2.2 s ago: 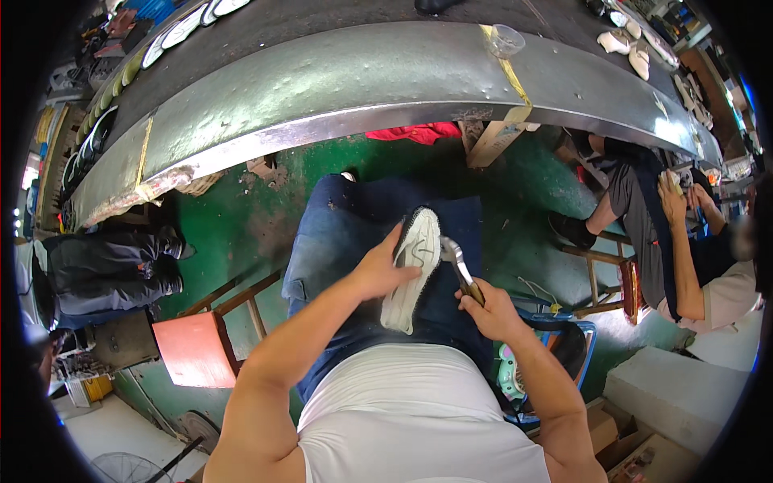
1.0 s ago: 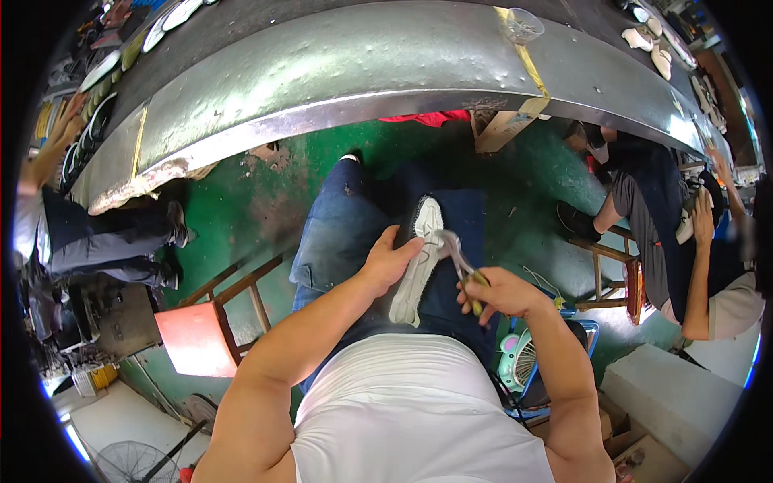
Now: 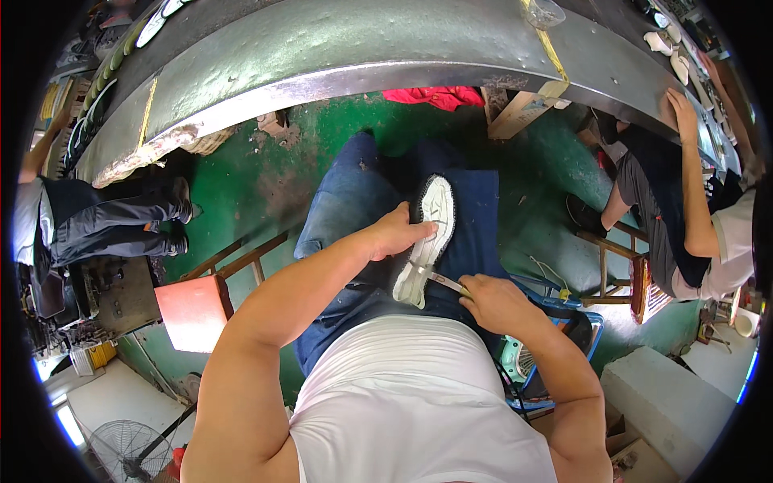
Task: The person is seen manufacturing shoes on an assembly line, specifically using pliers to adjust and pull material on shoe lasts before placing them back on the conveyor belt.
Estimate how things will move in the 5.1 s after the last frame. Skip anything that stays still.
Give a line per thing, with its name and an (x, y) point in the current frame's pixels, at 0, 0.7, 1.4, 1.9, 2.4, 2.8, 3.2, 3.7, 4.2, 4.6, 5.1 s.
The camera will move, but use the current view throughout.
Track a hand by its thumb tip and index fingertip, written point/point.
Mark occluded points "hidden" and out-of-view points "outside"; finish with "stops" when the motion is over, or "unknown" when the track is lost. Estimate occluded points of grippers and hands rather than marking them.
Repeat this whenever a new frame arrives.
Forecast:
metal lasting pliers: (444, 281) (433, 287) (429, 292) (410, 289) (439, 308) (447, 305) (451, 251) (578, 62) (590, 36) (590, 44) (590, 43)
black and olive shoe on last: (425, 242) (422, 241) (424, 240) (425, 242) (430, 242) (431, 242) (429, 238) (287, 35) outside outside outside
left hand: (436, 227)/(418, 215) (436, 225)/(417, 214) (435, 224)/(416, 212) (439, 224)/(427, 217) (433, 229)/(411, 216) (428, 263)/(401, 217) (425, 281)/(400, 215) (271, 41)/(280, 24) outside outside outside
right hand: (462, 299)/(467, 286) (454, 306)/(458, 297) (455, 311)/(461, 303) (429, 310)/(438, 304) (467, 326)/(468, 320) (478, 320)/(479, 316) (463, 275)/(475, 275) (575, 71)/(592, 59) (593, 49)/(606, 47) (593, 58)/(606, 52) (591, 56)/(605, 50)

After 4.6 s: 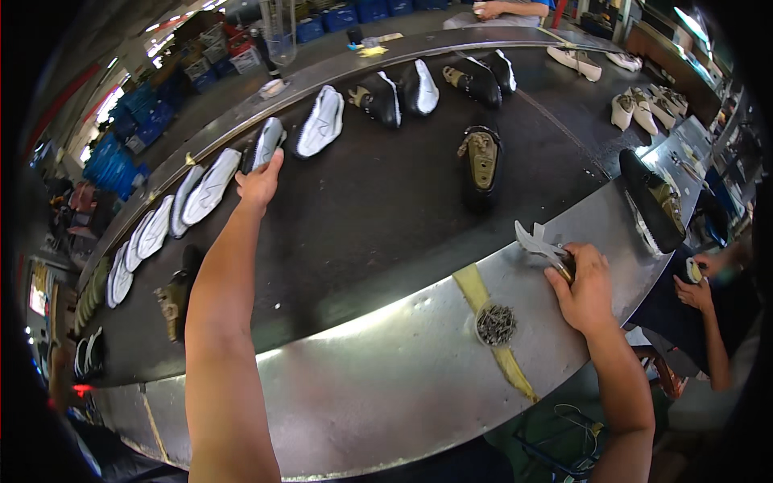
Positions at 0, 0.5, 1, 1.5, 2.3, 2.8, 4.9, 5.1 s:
metal lasting pliers: (547, 251) (546, 249) (557, 290) outside outside outside outside outside
black and olive shoe on last: (320, 121) (316, 157) (251, 453) (277, 415) outside outside outside outside
black and olive shoe on last: (266, 145) (278, 154) (212, 398) stops
left hand: (280, 152)/(268, 161) (299, 180)/(273, 183) (242, 479)/(225, 465) (287, 388)/(255, 352) outside outside outside/(405, 479) outside/(415, 482)
right hand: (554, 273)/(569, 251) (552, 270)/(567, 247) (550, 319)/(571, 295) outside outside outside outside outside

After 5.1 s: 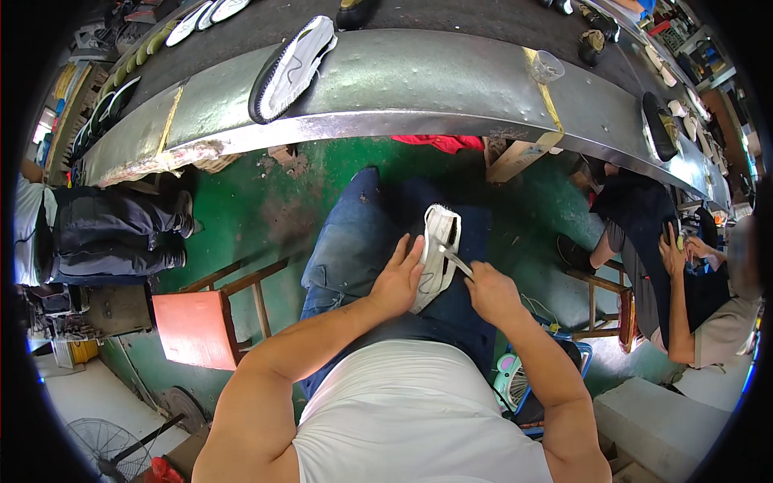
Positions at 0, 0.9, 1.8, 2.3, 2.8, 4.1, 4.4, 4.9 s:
metal lasting pliers: (458, 261) (454, 262) (469, 285) (442, 273) (449, 262) (453, 296) (432, 298) (447, 312)
black and olive shoe on last: (435, 256) (434, 263) (423, 268) (422, 273) (426, 269) (423, 270) (423, 270) (433, 274)
left hand: (419, 265)/(418, 237) (417, 293)/(404, 247) (411, 233)/(427, 240) (405, 257)/(409, 244) (426, 253)/(414, 228) (433, 259)/(427, 239) (433, 261)/(429, 242) (429, 280)/(417, 241)
right hand: (470, 283)/(474, 271) (457, 282)/(463, 285) (476, 313)/(473, 292) (456, 301)/(464, 294) (456, 284)/(465, 279) (466, 320)/(470, 315) (451, 317)/(452, 298) (458, 327)/(467, 319)

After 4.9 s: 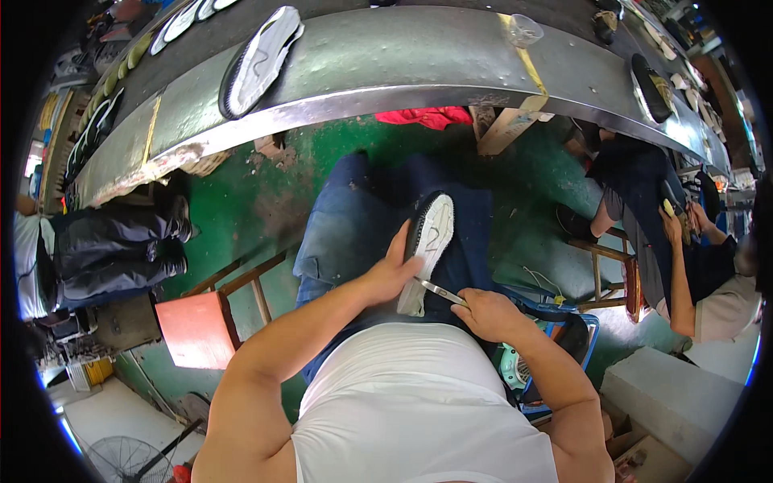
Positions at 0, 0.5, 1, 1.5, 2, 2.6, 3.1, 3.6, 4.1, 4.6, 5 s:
metal lasting pliers: (443, 292) (436, 264) (455, 254) (456, 259) (454, 252) (455, 239) (411, 197) (446, 224) (429, 223) (426, 222) (429, 214)
black and olive shoe on last: (425, 254) (418, 247) outside outside outside stops
black and olive shoe on last: (260, 63) (260, 63) (260, 63) (260, 63) (244, 71) (388, 244) (399, 251) (390, 243) (394, 244) (395, 241) (399, 248)
left hand: (421, 260)/(407, 222) (414, 280)/(393, 237) (351, 9)/(348, 6) outside (267, 8)/(269, 21) (391, 221)/(386, 177) (383, 249)/(404, 186) (381, 208)/(386, 180) (396, 209)/(395, 175) (398, 200)/(398, 174) (403, 211)/(406, 179)
right hand: (455, 307)/(464, 299) (445, 281)/(453, 278) (466, 265)/(455, 276) (468, 261)/(452, 273) (465, 258)/(451, 273) (436, 281)/(450, 257) (431, 230)/(425, 199) (439, 249)/(439, 249) (424, 246)/(431, 254) (430, 240)/(419, 249) (441, 252)/(444, 241)

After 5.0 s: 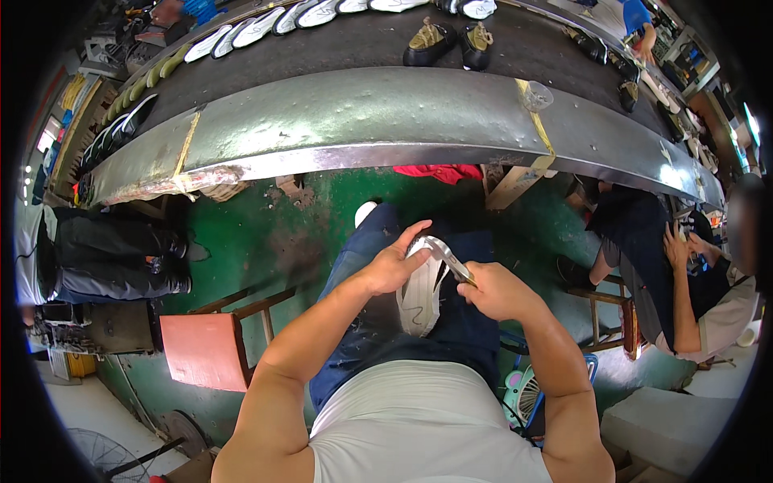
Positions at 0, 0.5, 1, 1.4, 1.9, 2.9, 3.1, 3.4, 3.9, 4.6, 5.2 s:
metal lasting pliers: (449, 258) (449, 350) (451, 351) (453, 351) (453, 351) (453, 351) (459, 353) (457, 352) (490, 343) (451, 303) (458, 297)
black and olive shoe on last: (420, 287) (428, 251) (435, 297) (438, 290) (441, 257) (441, 243) (447, 251) (438, 283) (446, 290) (448, 286) (445, 281)
left hand: (428, 254)/(431, 226) (420, 267)/(410, 208) (415, 274)/(408, 253) (424, 275)/(415, 249) (420, 282)/(432, 232) (433, 271)/(418, 212) (439, 267)/(424, 210) (432, 269)/(428, 274) (423, 315)/(433, 273) (412, 273)/(427, 281) (415, 277)/(419, 274)
right hand: (460, 290)/(463, 282) (464, 345)/(459, 330) (452, 287)/(432, 296) (454, 285)/(440, 299) (461, 269)/(470, 233) (460, 323)/(471, 286) (469, 361)/(472, 342) (472, 368)/(470, 348) (489, 365)/(485, 360) (478, 319)/(477, 312) (464, 320)/(469, 309)

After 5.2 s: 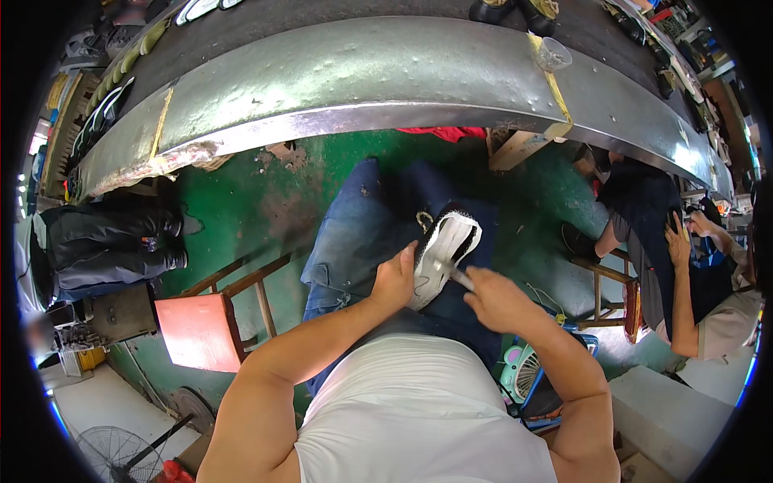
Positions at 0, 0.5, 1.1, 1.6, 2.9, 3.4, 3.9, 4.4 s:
metal lasting pliers: (457, 274) (478, 239) (437, 276) (502, 275) (462, 272) (460, 263) (459, 247) (451, 265)
left hand: (410, 249)/(414, 244) (433, 271)/(441, 238) (423, 292)/(408, 253) (445, 243)/(425, 181) (431, 245)/(420, 250) (426, 245)/(416, 252) (419, 224)/(420, 221) (434, 231)/(432, 222)
right hand: (463, 299)/(468, 287) (478, 273)/(486, 274) (445, 292)/(456, 287) (489, 298)/(489, 287) (460, 297)/(463, 294) (462, 287)/(466, 290) (478, 274)/(489, 274) (444, 282)/(438, 293)

